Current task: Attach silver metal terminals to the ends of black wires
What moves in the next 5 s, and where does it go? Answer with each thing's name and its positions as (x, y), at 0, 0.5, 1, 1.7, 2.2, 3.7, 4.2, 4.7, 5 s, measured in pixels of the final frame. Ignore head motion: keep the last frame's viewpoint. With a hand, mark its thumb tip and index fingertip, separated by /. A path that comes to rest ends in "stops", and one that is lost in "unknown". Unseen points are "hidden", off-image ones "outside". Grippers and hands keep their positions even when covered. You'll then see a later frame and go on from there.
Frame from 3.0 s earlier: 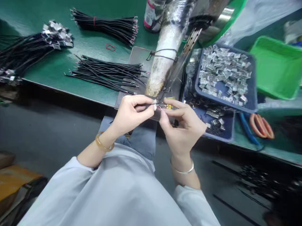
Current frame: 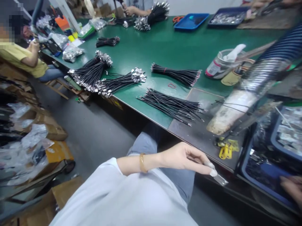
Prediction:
black wire: (196, 159) (196, 149) (193, 150) (189, 151) (187, 151) (196, 139) (197, 138) (197, 137) (198, 140)
silver metal terminal: (221, 181) (224, 156) (223, 155) (231, 155) (233, 157) (227, 146) (226, 143) (226, 142) (224, 149)
left hand: (226, 184)/(210, 168) (225, 156)/(210, 155) (227, 163)/(206, 157) (214, 156)/(209, 162) (214, 157)/(212, 164) (219, 144)/(219, 148) (220, 142)/(220, 146) (216, 141)/(219, 146) (216, 145)/(218, 148)

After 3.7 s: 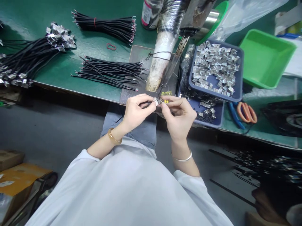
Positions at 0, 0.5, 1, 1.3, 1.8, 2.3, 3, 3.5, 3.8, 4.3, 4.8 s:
black wire: (141, 105) (141, 104) (140, 104) (142, 106) (134, 116) (157, 129) (133, 119) (136, 119) (137, 120) (141, 111) (139, 116)
silver metal terminal: hidden hidden hidden hidden hidden hidden hidden hidden hidden (168, 107) (159, 107)
left hand: (155, 103)/(157, 106) (156, 101)/(156, 104) (153, 101)/(155, 104) (154, 104)/(156, 106) (154, 140)/(151, 143) (154, 149)/(150, 151) (153, 120)/(150, 121) (154, 121)/(150, 118) (153, 119)/(147, 118) (163, 110)/(152, 113) (158, 112)/(157, 115)
right hand: (161, 104)/(163, 108) (160, 101)/(161, 105) (159, 101)/(160, 105) (161, 105)/(161, 109) (162, 117)/(165, 122) (162, 119)/(167, 126) (214, 105)/(218, 95) (208, 71)/(215, 71) (209, 79)/(213, 79) (171, 109)/(170, 113) (161, 110)/(159, 111)

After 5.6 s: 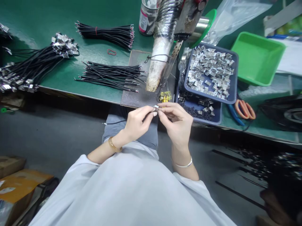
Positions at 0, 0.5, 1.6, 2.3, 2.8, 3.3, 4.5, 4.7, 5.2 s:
black wire: (126, 121) (142, 111) (143, 101) (143, 101) (143, 103) (142, 102) (140, 109) (143, 107) (144, 106)
silver metal terminal: (156, 107) (158, 107) (159, 98) (161, 98) (158, 101) (160, 99) (158, 104) (157, 102) (161, 98)
left hand: (156, 112)/(155, 116) (162, 111)/(154, 112) (164, 99)/(157, 102) (159, 100)/(158, 102) (157, 103)/(156, 105) (155, 102)/(157, 103) (150, 106)/(153, 109) (152, 103)/(153, 107) (152, 99)/(155, 100)
right hand: (158, 111)/(156, 112) (164, 111)/(162, 113) (160, 103)/(160, 106) (160, 101)/(159, 104) (159, 104)/(159, 107) (161, 102)/(161, 106) (162, 107)/(162, 107) (159, 105)/(159, 107) (160, 101)/(160, 102)

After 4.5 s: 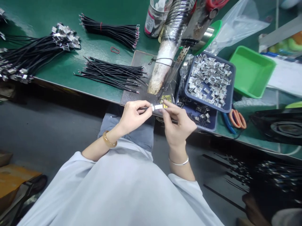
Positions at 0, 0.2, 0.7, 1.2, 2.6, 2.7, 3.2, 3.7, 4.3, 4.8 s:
silver metal terminal: (159, 107) (158, 105) (162, 101) (160, 105) hidden hidden hidden hidden hidden hidden
black wire: hidden hidden hidden hidden hidden (112, 71) (139, 109) (146, 114) (145, 114) (144, 112)
silver metal terminal: hidden hidden hidden hidden (194, 110) (199, 109) (167, 110) (159, 108) stops
left hand: (151, 108)/(153, 111) (152, 105)/(153, 109) (153, 101)/(156, 103) (154, 105)/(156, 107) (126, 80)/(127, 81) (120, 72)/(124, 74) (158, 107)/(152, 110) (172, 114)/(158, 119) (169, 115)/(154, 120) (167, 113)/(157, 115)
right hand: (163, 110)/(163, 110) (159, 108)/(159, 109) (161, 104)/(161, 105) (162, 109)/(162, 109) (188, 106)/(197, 115) (192, 106)/(200, 115) (169, 111)/(171, 115) (161, 112)/(160, 114) (160, 114)/(158, 114) (164, 117)/(163, 116)

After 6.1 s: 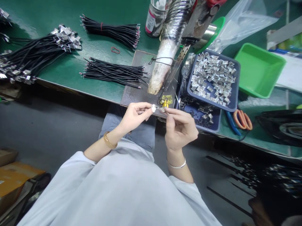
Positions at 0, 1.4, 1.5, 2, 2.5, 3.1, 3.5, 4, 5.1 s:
black wire: (141, 111) (143, 103) (143, 104) (143, 106) (144, 104) (144, 103) (144, 104) (143, 104) (145, 116)
silver metal terminal: (161, 110) (158, 103) (158, 102) (159, 104) (161, 101) (160, 101) (160, 105) (159, 103) (163, 118)
left hand: (162, 110)/(155, 113) (158, 103)/(156, 107) (158, 103)/(156, 107) (159, 106)/(158, 109) (158, 103)/(158, 105) (159, 103)/(159, 105) (158, 105)/(158, 107) (157, 104)/(156, 107) (158, 120)/(159, 121)
right hand: (166, 115)/(165, 116) (159, 106)/(158, 110) (159, 107)/(158, 112) (161, 106)/(162, 110) (160, 105)/(160, 108) (161, 103)/(160, 108) (161, 106)/(162, 111) (158, 104)/(159, 108) unknown

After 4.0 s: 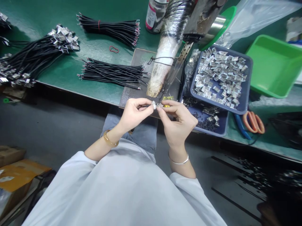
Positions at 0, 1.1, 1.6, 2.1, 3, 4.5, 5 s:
black wire: (142, 107) (144, 119) (141, 119) (143, 123) (144, 125) (140, 118) (141, 114)
silver metal terminal: (159, 105) (163, 122) (161, 120) (165, 122) (164, 115) (160, 119) (160, 111)
left hand: (157, 107)/(156, 110) (158, 124)/(159, 125) (159, 124)/(157, 123) (157, 125)/(155, 126) (159, 122)/(154, 124) (158, 120)/(156, 118) (156, 112)/(157, 112)

